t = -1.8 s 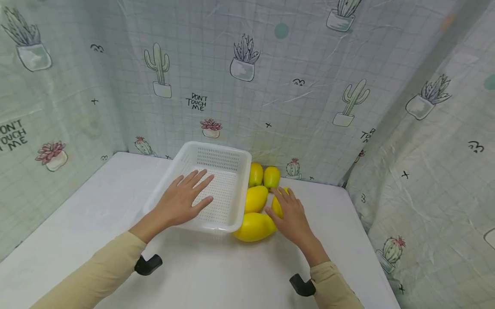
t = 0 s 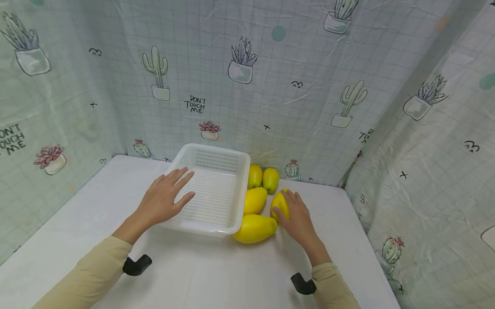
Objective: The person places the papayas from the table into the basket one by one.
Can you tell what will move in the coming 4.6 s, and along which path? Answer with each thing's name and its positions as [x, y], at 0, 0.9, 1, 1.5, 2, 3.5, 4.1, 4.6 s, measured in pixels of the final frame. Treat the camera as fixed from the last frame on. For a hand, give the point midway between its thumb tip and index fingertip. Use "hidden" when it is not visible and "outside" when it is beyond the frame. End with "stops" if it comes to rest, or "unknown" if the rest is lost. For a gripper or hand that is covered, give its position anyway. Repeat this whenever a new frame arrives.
left hand: [190, 185] [182, 184] [181, 184] [177, 183] [173, 182] [157, 180] stops

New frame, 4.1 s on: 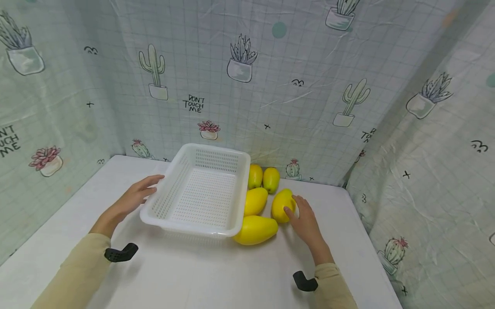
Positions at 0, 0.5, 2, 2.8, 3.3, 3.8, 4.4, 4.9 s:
yellow papaya: [283, 206] [283, 206] [282, 206] [282, 206] [284, 207] [286, 204] [283, 199] [279, 195]
left hand: [157, 182] [157, 184] [157, 188] [160, 189] [163, 190] stops

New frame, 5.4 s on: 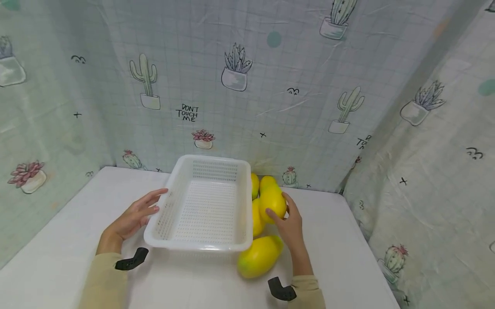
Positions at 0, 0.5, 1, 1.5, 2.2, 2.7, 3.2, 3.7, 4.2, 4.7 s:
yellow papaya: [272, 203] [267, 204] [266, 203] [265, 202] [262, 200] [262, 200] [259, 200] [258, 201] [256, 201] [252, 202]
right hand: [274, 200] [269, 201] [267, 200] [267, 200] [264, 199] [264, 200] [261, 201] [260, 201] [257, 202] [253, 203]

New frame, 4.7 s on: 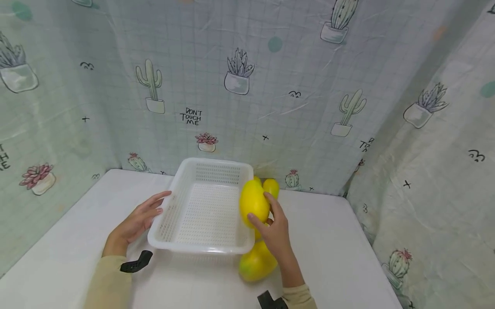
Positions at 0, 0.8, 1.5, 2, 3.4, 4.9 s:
yellow papaya: [254, 203] [247, 209] [244, 210] [226, 219] [209, 221] [209, 221]
right hand: [255, 204] [247, 207] [243, 209] [240, 211] [258, 214] [263, 230]

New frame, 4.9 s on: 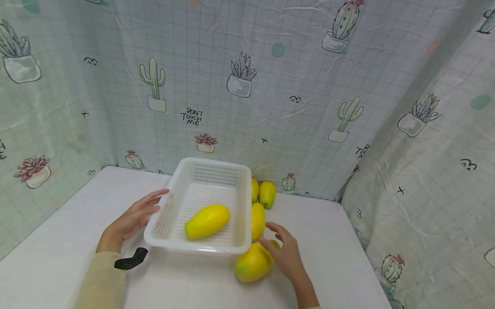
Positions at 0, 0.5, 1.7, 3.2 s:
right hand: [261, 231] [258, 242] [255, 255] [261, 257]

